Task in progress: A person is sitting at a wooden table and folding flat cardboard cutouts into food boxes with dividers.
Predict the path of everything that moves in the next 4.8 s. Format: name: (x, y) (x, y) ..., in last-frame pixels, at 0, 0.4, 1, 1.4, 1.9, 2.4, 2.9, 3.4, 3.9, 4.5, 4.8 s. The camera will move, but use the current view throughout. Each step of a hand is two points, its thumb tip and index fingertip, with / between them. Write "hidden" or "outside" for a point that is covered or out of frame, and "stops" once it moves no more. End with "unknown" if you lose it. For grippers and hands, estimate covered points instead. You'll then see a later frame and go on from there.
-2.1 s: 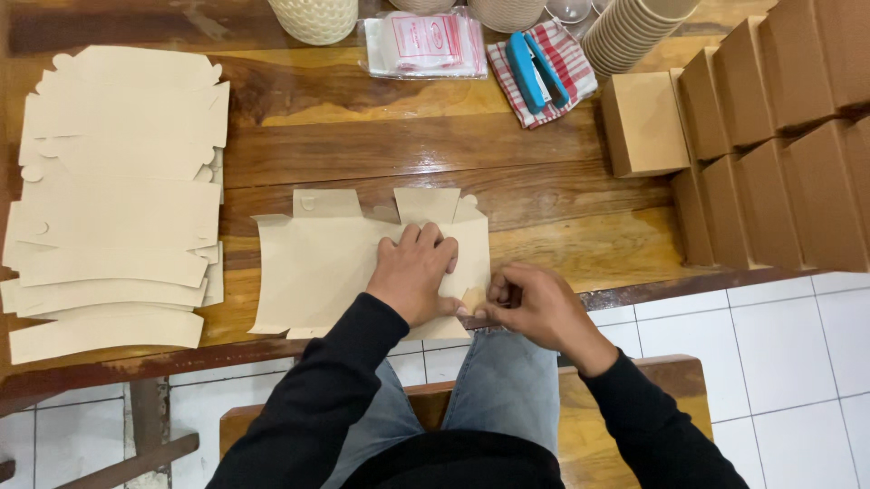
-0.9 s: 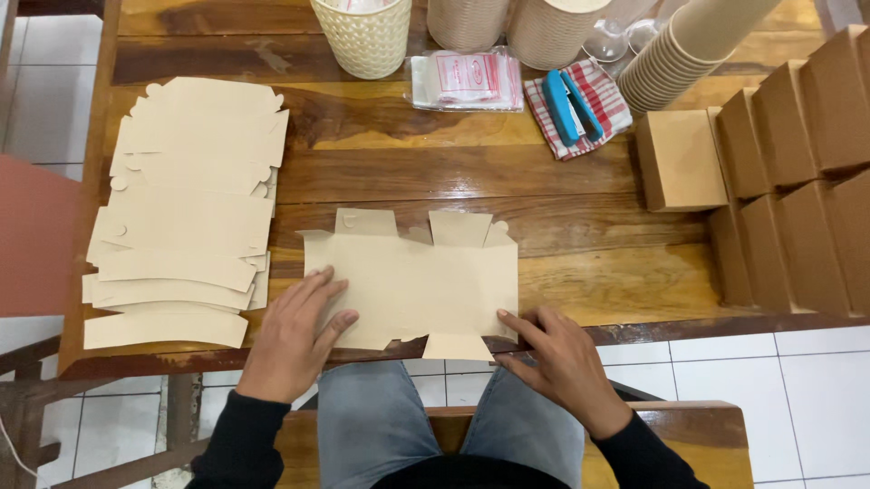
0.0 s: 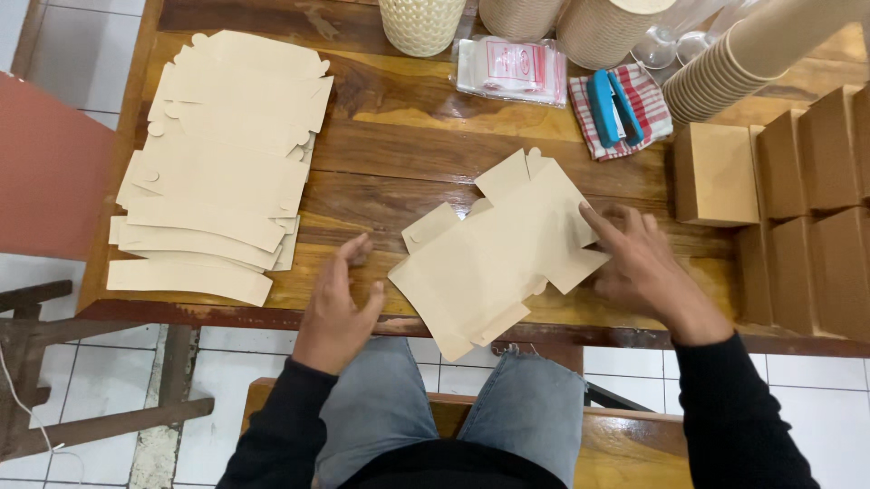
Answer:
tan cardboard food box cutout: (495, 253) (501, 249) (509, 241) (512, 233) (515, 230) (518, 232) stops
left hand: (379, 289)/(369, 243) (414, 344)/(419, 314) (470, 337)/(469, 334) (484, 325)/(477, 327) (484, 321)/(476, 327) (485, 325)/(478, 327) (479, 336)/(477, 329) (481, 327)/(489, 316) (480, 327)/(491, 323) (473, 332)/(488, 311) (477, 332)/(489, 313)
right hand: (607, 283)/(580, 207) (511, 338)/(492, 319) (507, 338)/(496, 338) (500, 332)/(499, 342) (502, 330)/(501, 339) (502, 334)/(500, 341) (498, 332)/(497, 340) (499, 325)/(496, 331) (504, 327)/(497, 331) (505, 322)/(490, 320) (504, 322)/(489, 315)

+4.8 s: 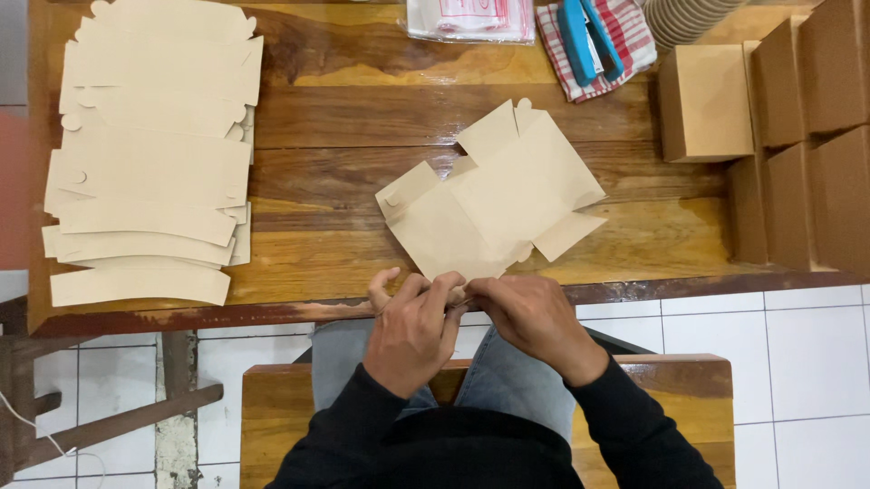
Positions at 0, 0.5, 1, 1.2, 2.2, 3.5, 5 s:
left hand: (456, 308)/(464, 287) (402, 223)/(360, 169) (450, 291)/(411, 233) (453, 300)/(408, 242) (465, 305)/(417, 246) (469, 305)/(441, 259) (417, 265)/(414, 236)
right hand: (482, 294)/(464, 290) (511, 291)/(508, 285) (467, 308)/(474, 306) (480, 307)/(491, 285) (483, 306)/(487, 289) (484, 307)/(481, 282) (485, 257)/(479, 248)

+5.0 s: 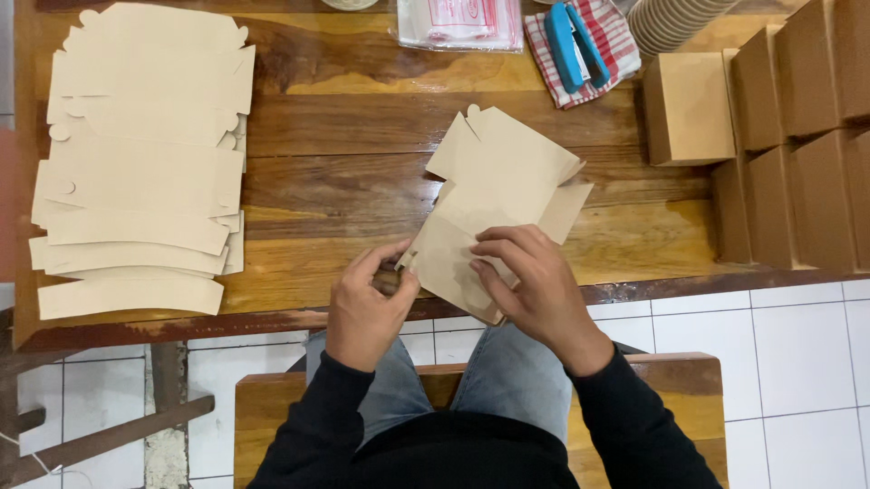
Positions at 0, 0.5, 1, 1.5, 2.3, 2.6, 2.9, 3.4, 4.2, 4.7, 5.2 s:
tan cardboard food box cutout: (498, 212) (492, 211) (493, 212) (449, 261) (445, 245) (443, 246) (445, 245) (436, 241) (437, 242) (441, 238) (444, 232)
left hand: (410, 271)/(407, 242) (394, 249)/(398, 218) (424, 284)/(405, 231) (392, 228)/(350, 184) (460, 165)/(444, 151) (476, 158)/(458, 160) (478, 165)/(481, 158) (508, 164)/(490, 168) (503, 153)/(480, 171) (400, 150)/(364, 77) (393, 148)/(369, 79)
right hand: (478, 261)/(472, 253) (440, 218)/(429, 207) (463, 177)/(465, 175) (484, 207)/(484, 183) (489, 165)/(493, 158) (487, 165)/(489, 159) (493, 164)/(491, 152) (524, 196)/(509, 155) (525, 174)/(517, 163) (477, 164)/(500, 135) (498, 143)/(498, 117)

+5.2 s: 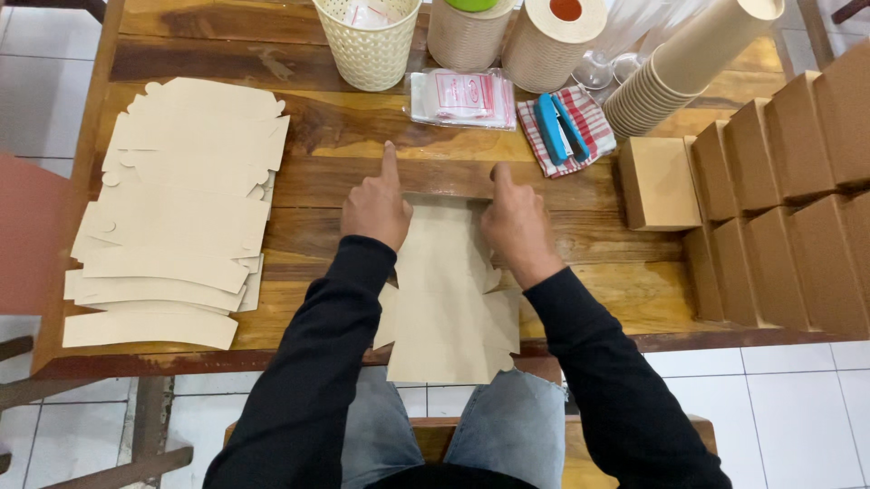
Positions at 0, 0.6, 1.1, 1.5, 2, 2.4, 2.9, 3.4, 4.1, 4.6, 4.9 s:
tan cardboard food box cutout: (446, 283) (445, 283) (442, 281) (458, 274) (463, 274) (472, 271) (484, 270) (481, 268) (475, 265) stops
left hand: (404, 207)/(386, 150) (400, 241)/(378, 224) (392, 252)/(382, 241) (391, 268)/(393, 250) (408, 246)/(400, 232) (422, 276)/(417, 242) (438, 302)/(441, 274) (452, 303)/(441, 275) (442, 297)/(429, 274) stops
right hand: (495, 207)/(496, 185) (380, 306)/(411, 287) (374, 324)/(405, 312) (430, 311)/(437, 305) (433, 310)/(439, 308) (444, 307)/(447, 305) (460, 301)/(461, 285) (455, 305)/(454, 285) stops

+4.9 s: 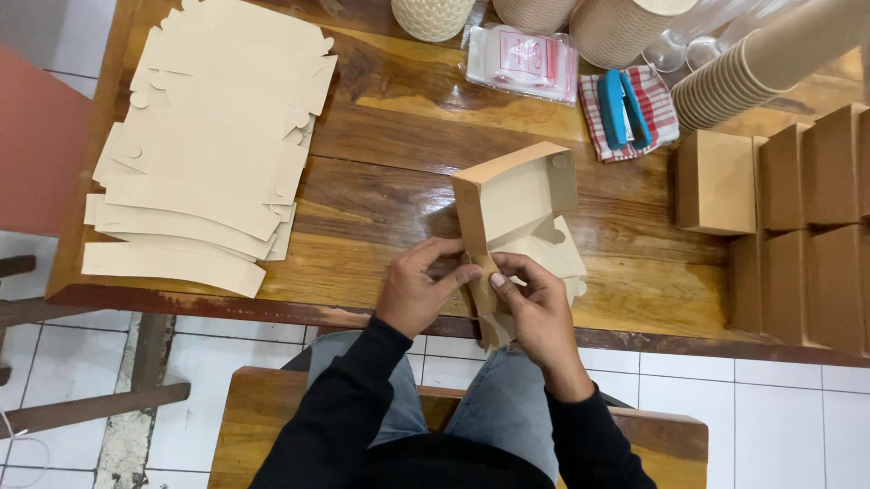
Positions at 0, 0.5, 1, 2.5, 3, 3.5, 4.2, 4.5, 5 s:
left hand: (485, 269)/(472, 248) (485, 270)/(470, 248) (479, 269)/(472, 246) (477, 264)/(476, 253) (485, 272)/(473, 264) (484, 270)/(402, 192) (515, 300)/(528, 289) (524, 285)/(540, 277) (532, 280)/(554, 239)
right hand: (493, 275)/(491, 253) (492, 275)/(492, 255) (494, 279)/(495, 258) (488, 287)/(497, 253) (484, 290)/(499, 245) (482, 295)/(510, 242) (543, 322)/(550, 317) (564, 316)/(569, 308) (555, 302)/(578, 288)

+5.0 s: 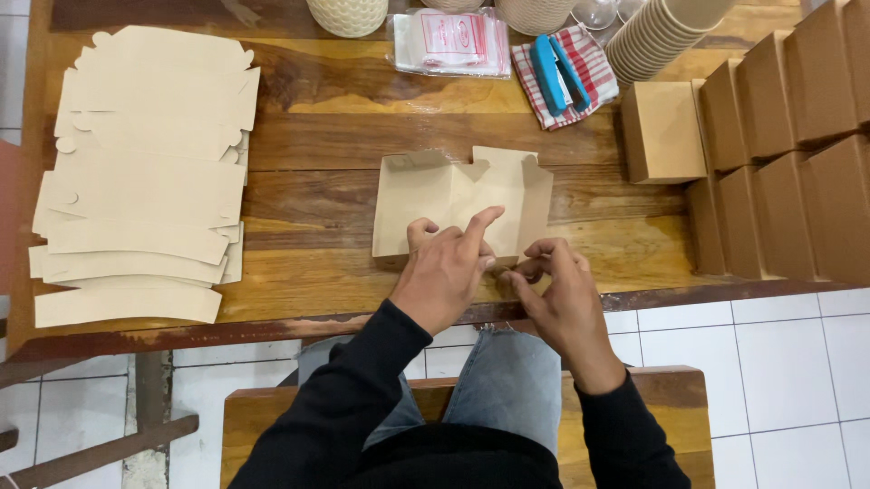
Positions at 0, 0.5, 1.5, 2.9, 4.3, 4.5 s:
left hand: (484, 259)/(498, 214) (491, 264)/(500, 242) (498, 273)/(504, 268) (471, 247)/(472, 239) (472, 287)/(474, 209) (469, 280)/(468, 206)
right hand: (512, 276)/(531, 259) (508, 273)/(530, 257) (514, 274)/(535, 244) (518, 269)/(544, 234) (511, 246)/(535, 229) (509, 247)/(519, 243)

